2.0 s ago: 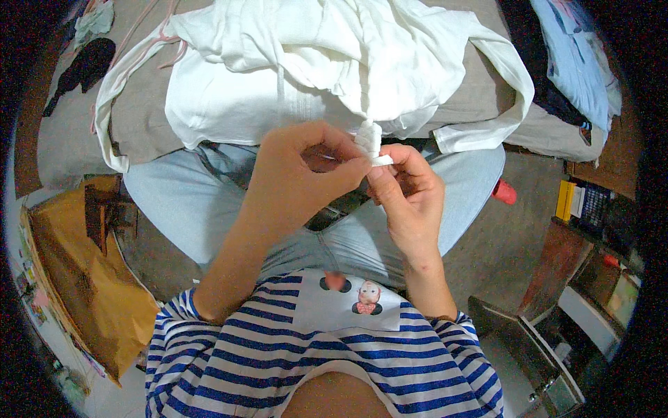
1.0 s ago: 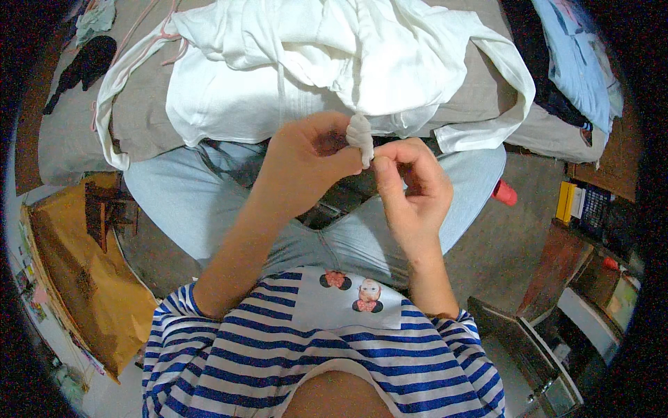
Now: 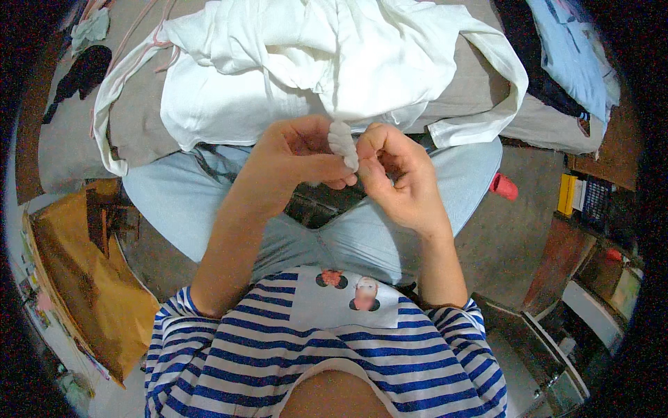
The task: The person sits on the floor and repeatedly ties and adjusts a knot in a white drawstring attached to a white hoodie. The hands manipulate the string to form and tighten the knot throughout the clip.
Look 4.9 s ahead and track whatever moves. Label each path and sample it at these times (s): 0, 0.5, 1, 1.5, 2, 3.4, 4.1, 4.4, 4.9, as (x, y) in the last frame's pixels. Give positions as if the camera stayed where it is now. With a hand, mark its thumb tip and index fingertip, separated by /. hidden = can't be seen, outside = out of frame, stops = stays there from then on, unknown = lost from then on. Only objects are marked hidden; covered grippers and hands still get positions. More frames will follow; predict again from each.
left hand: (344, 163)/(348, 149) (334, 162)/(341, 151) (345, 166)/(339, 142) (337, 158)/(325, 128) (328, 157)/(310, 137) (326, 156)/(320, 138) (320, 155)/(317, 155) (313, 148)/(315, 151) (321, 154)/(320, 152)
right hand: (362, 165)/(367, 161) (383, 141)/(380, 140) (352, 155)/(354, 150) (357, 145)/(357, 143) (349, 155)/(357, 142) (346, 154)/(336, 136) (355, 157)/(343, 144) (348, 154)/(350, 131) (336, 163)/(336, 159)

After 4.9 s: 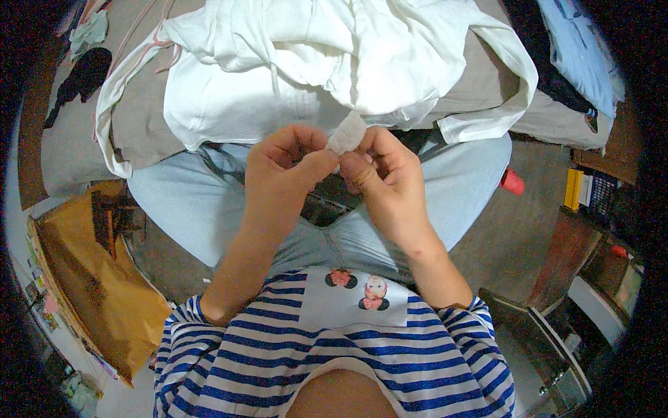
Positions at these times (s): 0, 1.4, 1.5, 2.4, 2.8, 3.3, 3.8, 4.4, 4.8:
white knotted hoodie drawstring: (348, 134) (358, 126) (358, 126) (364, 133) (364, 129) (367, 133) (375, 141) (381, 144) (375, 141)
left hand: (331, 153)/(330, 151) (345, 161)/(339, 147) (344, 163)/(339, 146) (349, 163)/(345, 151) (346, 163)/(345, 153) (347, 163)/(342, 155) (352, 158)/(355, 162) (363, 164)/(364, 167) (359, 168)/(357, 168)
right hand: (346, 161)/(347, 157) (360, 163)/(368, 150) (356, 164)/(365, 151) (364, 157)/(383, 165) (361, 152)/(388, 160) (361, 154)/(392, 145) (367, 164)/(399, 143) (372, 170)/(401, 142) (371, 164)/(394, 135)

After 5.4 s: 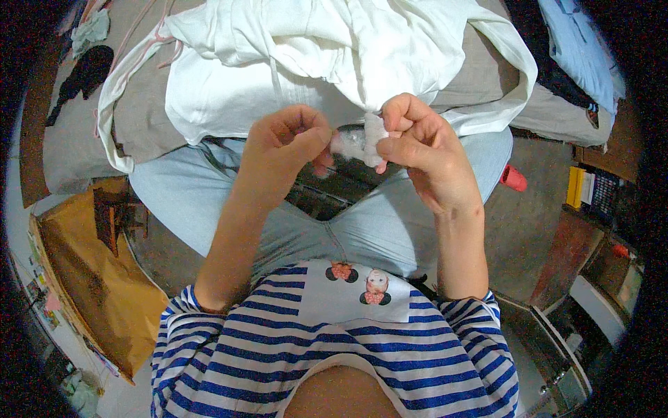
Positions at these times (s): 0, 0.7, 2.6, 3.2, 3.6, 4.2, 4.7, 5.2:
white knotted hoodie drawstring: (374, 138) (378, 124) (383, 123) (388, 135) (387, 130) stops
left hand: (324, 130)/(331, 132) (362, 145)/(360, 135) (372, 147)/(369, 136) (377, 152)/(388, 124) (362, 141)/(366, 128) (368, 153)/(365, 148) (372, 160)/(373, 154) (370, 148)/(364, 135)
right hand: (380, 144)/(392, 128) (382, 152)/(376, 152) (390, 155)/(386, 153) (390, 150)/(385, 149) (388, 156)/(385, 154) (388, 153)/(386, 155) (390, 150)/(391, 148) (389, 149)/(391, 149)

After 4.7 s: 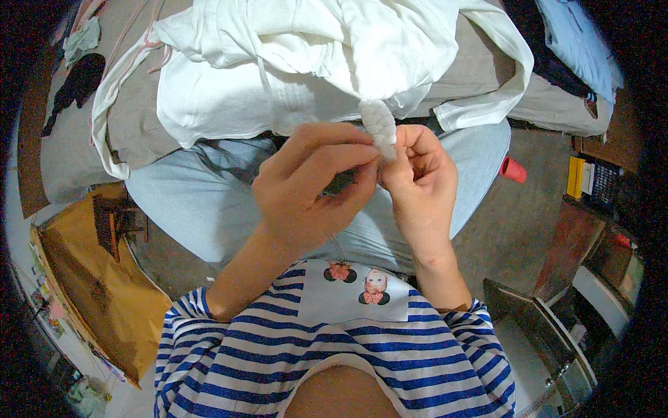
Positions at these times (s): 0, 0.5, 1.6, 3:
left hand: (366, 157)/(367, 151) (364, 145)/(358, 131) (374, 150)/(354, 103) (371, 153)/(352, 104)
right hand: (385, 146)/(386, 144) (384, 145)/(386, 145) (378, 156)/(385, 153) (379, 159)/(379, 153)

